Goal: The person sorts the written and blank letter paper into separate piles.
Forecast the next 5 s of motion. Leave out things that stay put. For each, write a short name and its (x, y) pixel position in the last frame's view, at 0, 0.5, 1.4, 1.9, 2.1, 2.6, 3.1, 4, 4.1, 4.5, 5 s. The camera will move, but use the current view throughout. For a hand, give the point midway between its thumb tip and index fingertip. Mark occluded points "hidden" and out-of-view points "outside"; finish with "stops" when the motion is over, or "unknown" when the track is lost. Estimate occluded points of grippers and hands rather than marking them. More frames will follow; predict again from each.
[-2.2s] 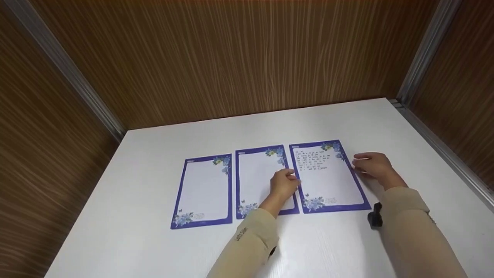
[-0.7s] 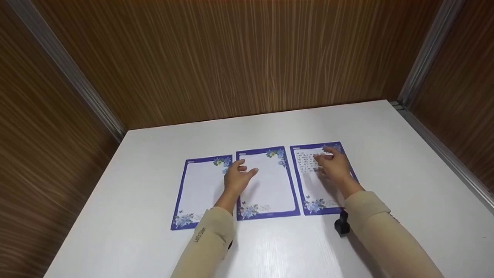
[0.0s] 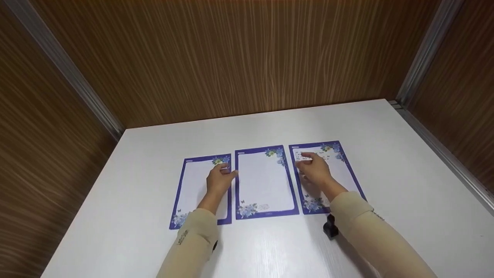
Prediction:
blank purple-bordered letter paper: (264, 181) (264, 181) (264, 180) (261, 179) (259, 179) (248, 180) (235, 181) (217, 184) (214, 185) (207, 188) (204, 188)
left hand: (236, 166) (237, 169) (239, 169) (239, 173) (237, 173) (226, 174) (214, 176) (194, 179) (192, 179) (186, 180) (182, 181)
right hand: (303, 156) (296, 162) (293, 163) (289, 167) (288, 167) (278, 167) (266, 169) (247, 173) (245, 173) (239, 175) (235, 177)

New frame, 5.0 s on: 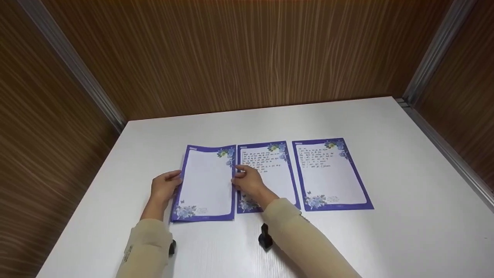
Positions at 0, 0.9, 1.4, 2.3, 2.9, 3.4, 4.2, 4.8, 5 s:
left hand: (185, 174) (182, 175) (192, 170) (220, 166) (239, 166) (241, 166) (242, 165) (243, 170) (245, 171)
right hand: (238, 172) (239, 172) (244, 166) (267, 159) (285, 154) (296, 154) (297, 155) (297, 160) (297, 161)

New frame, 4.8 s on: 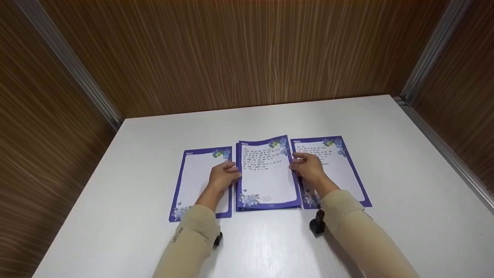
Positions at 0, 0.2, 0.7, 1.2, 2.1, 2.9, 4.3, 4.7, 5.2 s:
letter paper with long handwritten text: (267, 172) (268, 173) (273, 169) (288, 167) (317, 167) (331, 169) (336, 169) stops
left hand: (242, 168) (243, 169) (249, 166) (263, 163) (289, 163) (301, 163) (298, 163) (286, 159) (267, 158)
right hand: (296, 158) (296, 158) (303, 156) (317, 154) (344, 154) (354, 156) (361, 150) (352, 146) (331, 148)

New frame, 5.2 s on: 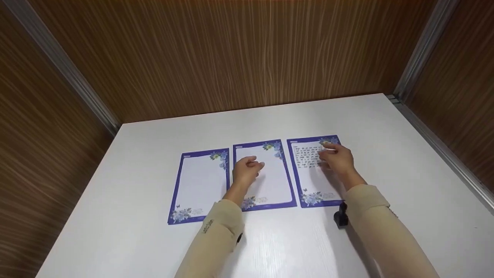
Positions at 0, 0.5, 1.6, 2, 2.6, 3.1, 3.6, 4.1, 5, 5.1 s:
left hand: (264, 159) (242, 160) (242, 170) (245, 177) (247, 178) (247, 178) (246, 177) (242, 173) (236, 166) (236, 166)
right hand: (326, 147) (308, 151) (287, 166) (287, 171) (286, 173) (286, 173) (286, 174) (286, 174) (288, 161) (288, 161)

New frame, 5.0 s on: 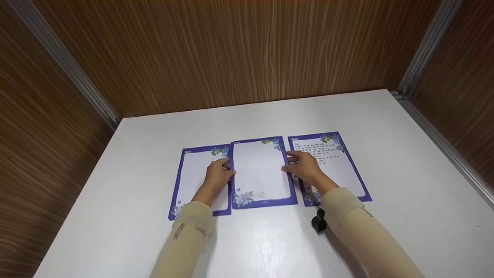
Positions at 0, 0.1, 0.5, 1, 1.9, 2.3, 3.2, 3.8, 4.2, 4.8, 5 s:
blank purple-bordered letter paper: (259, 171) (259, 172) (257, 166) (244, 168) (218, 173) (209, 175) (204, 177) (203, 182) stops
left hand: (236, 163) (236, 163) (235, 160) (221, 161) (196, 166) (187, 169) (181, 174) (178, 173) (189, 168) (216, 164) (224, 163)
right hand: (289, 158) (289, 157) (288, 153) (274, 155) (249, 160) (240, 163) (238, 168) (238, 167) (246, 160) (265, 155) (270, 153)

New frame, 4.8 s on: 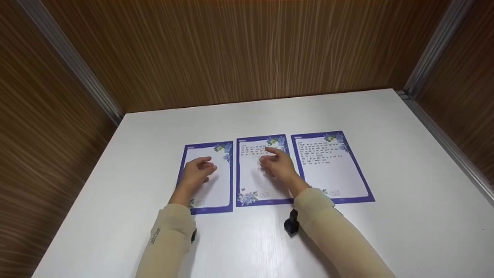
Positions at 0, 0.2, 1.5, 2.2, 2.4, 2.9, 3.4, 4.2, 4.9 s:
left hand: (218, 161) (226, 160) (247, 171) (248, 173) (248, 173) (248, 173) (247, 171) (243, 163) (239, 158)
right hand: (268, 153) (273, 151) (288, 164) (288, 166) (287, 166) (287, 166) (289, 164) (291, 158) (295, 152)

